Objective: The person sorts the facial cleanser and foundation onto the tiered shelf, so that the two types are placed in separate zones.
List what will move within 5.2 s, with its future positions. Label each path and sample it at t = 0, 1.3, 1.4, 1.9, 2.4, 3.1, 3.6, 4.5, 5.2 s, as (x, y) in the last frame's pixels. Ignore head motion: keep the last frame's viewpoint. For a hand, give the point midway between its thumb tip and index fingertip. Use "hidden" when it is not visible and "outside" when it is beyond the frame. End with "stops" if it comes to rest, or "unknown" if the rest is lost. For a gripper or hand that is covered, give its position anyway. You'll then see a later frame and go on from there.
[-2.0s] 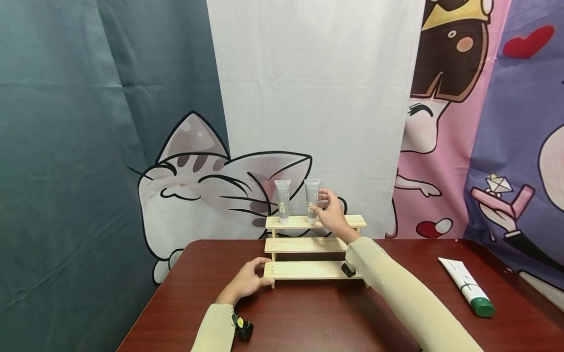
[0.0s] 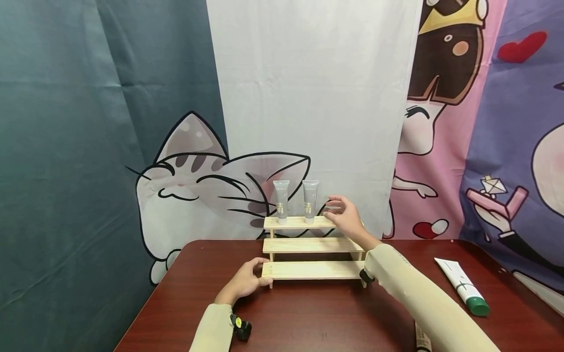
right hand: (327, 206) (347, 215) (349, 216) (357, 220) (370, 226) (386, 233) (398, 237) (427, 244) (442, 254)

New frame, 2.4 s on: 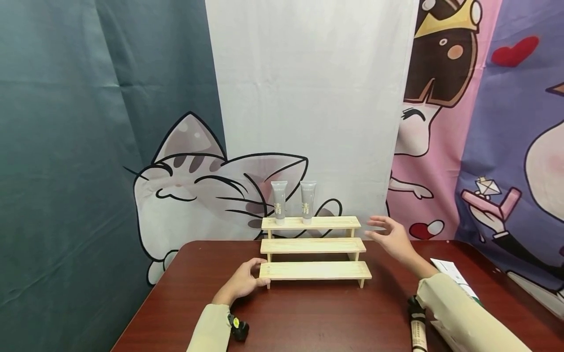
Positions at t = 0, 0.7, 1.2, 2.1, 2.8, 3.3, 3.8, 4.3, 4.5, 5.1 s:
right hand: (367, 227) (383, 234) (394, 237) (423, 245) (438, 254) (450, 265) (458, 272) (460, 278) (460, 279) (457, 281)

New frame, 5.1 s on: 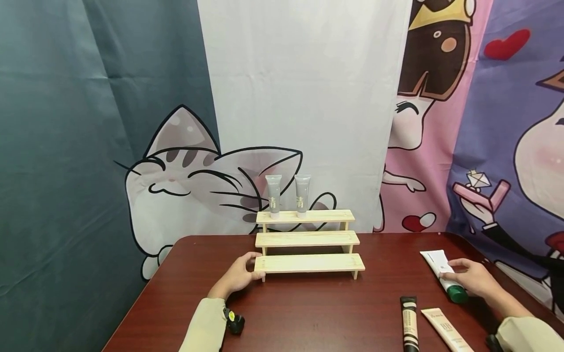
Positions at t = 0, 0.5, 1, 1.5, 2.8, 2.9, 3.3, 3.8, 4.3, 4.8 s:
white cleanser tube with green cap: (444, 275) (444, 275) (439, 270) (429, 262) (406, 239) (403, 239) (393, 235) (384, 230) (375, 221) (365, 214)
right hand: (447, 272) (449, 270) (444, 267) (433, 258) (405, 236) (403, 235) (393, 232) (384, 226) (376, 219) (366, 211)

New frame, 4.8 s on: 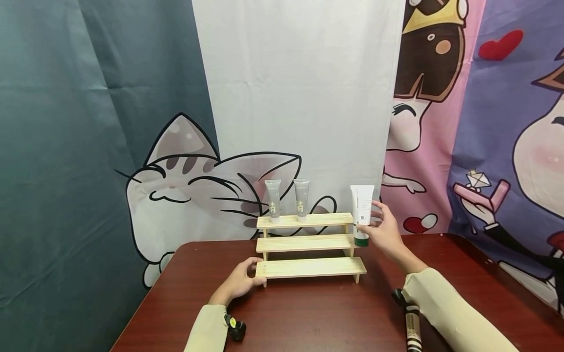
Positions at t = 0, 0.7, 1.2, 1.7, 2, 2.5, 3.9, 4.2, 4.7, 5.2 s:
white cleanser tube with green cap: (361, 215) (351, 205) (345, 201) (338, 197) (334, 196) stops
right hand: (366, 214) (355, 204) (350, 200) (341, 195) (338, 195) (338, 196) (335, 198) (335, 200) stops

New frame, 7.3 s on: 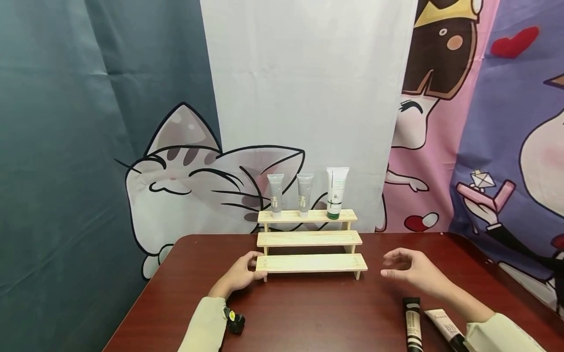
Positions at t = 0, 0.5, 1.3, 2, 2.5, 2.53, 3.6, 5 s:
black and beige foundation tube: (412, 325) (412, 325) (426, 332) (425, 329) (421, 323) (420, 322) (396, 297) (361, 266)
right hand: (383, 266) (401, 283) (419, 306) (406, 304) (401, 300) (401, 298) (385, 267) (353, 242)

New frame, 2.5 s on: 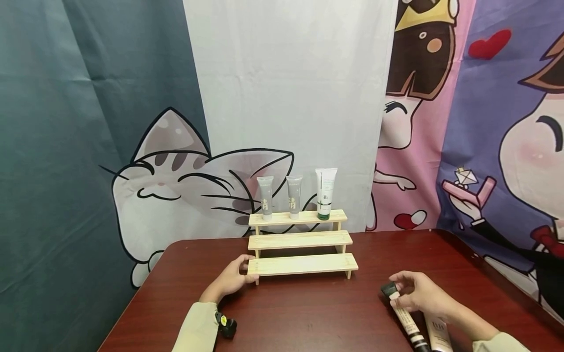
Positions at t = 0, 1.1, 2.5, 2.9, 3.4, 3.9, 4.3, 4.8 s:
black and beige foundation tube: (405, 316) (379, 291) (343, 262) (336, 258) (323, 251) (314, 246) (307, 244) (298, 241)
right hand: (391, 295) (374, 265) (342, 241) (335, 238) (323, 233) (313, 229) (308, 227) (298, 225)

